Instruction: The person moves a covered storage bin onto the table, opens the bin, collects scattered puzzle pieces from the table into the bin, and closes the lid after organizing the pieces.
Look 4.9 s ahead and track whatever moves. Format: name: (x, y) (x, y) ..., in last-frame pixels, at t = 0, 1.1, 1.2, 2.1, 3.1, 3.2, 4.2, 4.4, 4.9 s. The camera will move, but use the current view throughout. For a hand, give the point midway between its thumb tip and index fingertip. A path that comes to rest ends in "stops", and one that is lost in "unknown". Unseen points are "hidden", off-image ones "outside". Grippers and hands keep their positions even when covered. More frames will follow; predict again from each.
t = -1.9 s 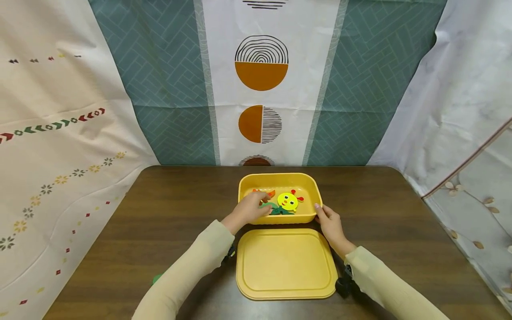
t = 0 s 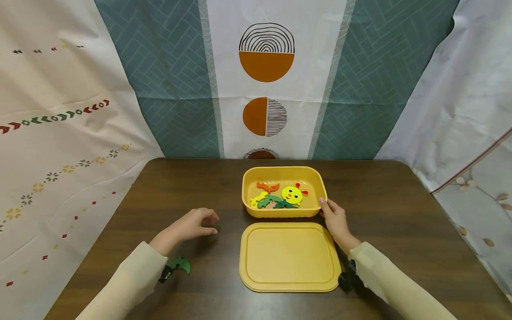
green curved puzzle piece: (181, 264) (181, 264) (167, 266) (175, 256) (210, 222) (214, 219) (257, 190) (264, 189) (274, 193)
left hand: (215, 228) (184, 259) (182, 260) (182, 257) (211, 226) (215, 222) (256, 192) (262, 192) (268, 183)

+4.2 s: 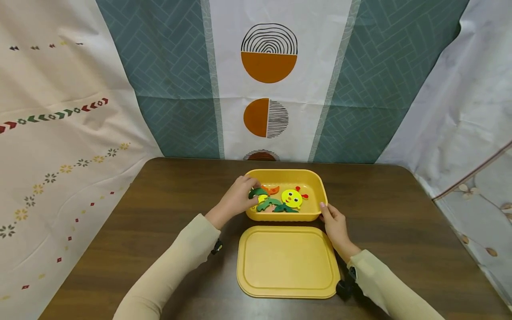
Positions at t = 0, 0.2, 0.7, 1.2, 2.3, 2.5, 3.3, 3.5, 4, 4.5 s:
green curved puzzle piece: (258, 192) (265, 191) (275, 196) stops
left hand: (257, 194) (263, 194) (269, 186) unknown
right hand: (320, 201) (320, 202) (320, 202) (320, 203) (325, 209) (327, 213) (327, 238) (327, 246) (327, 256) (326, 258)

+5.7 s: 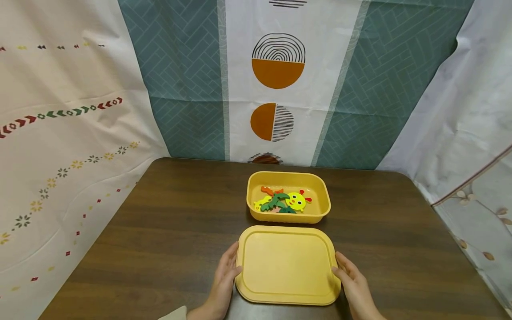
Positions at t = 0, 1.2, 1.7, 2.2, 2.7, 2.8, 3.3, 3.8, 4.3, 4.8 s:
yellow plastic lid: (288, 264) (291, 240) (290, 230) (290, 223) (291, 216) (291, 215) (290, 207) (289, 203) (289, 201) (289, 197)
left hand: (237, 253) (243, 227) (243, 220) (245, 211) (249, 205) (250, 205) (252, 198) (253, 196) (258, 203) (257, 201)
right hand: (333, 259) (337, 237) (332, 228) (325, 225) (327, 217) (327, 216) (326, 208) (323, 203) (316, 210) (316, 208)

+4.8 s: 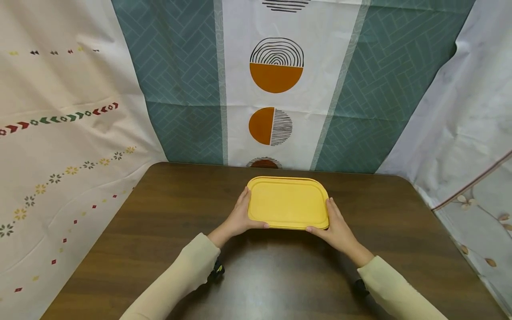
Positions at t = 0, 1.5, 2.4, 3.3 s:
yellow plastic storage bin: (287, 228) (287, 225) (287, 228) (284, 249)
yellow plastic lid: (288, 202) (288, 198) (288, 201) (284, 219)
left hand: (256, 207) (258, 201) (257, 205) (250, 224)
right hand: (316, 213) (315, 207) (316, 211) (317, 230)

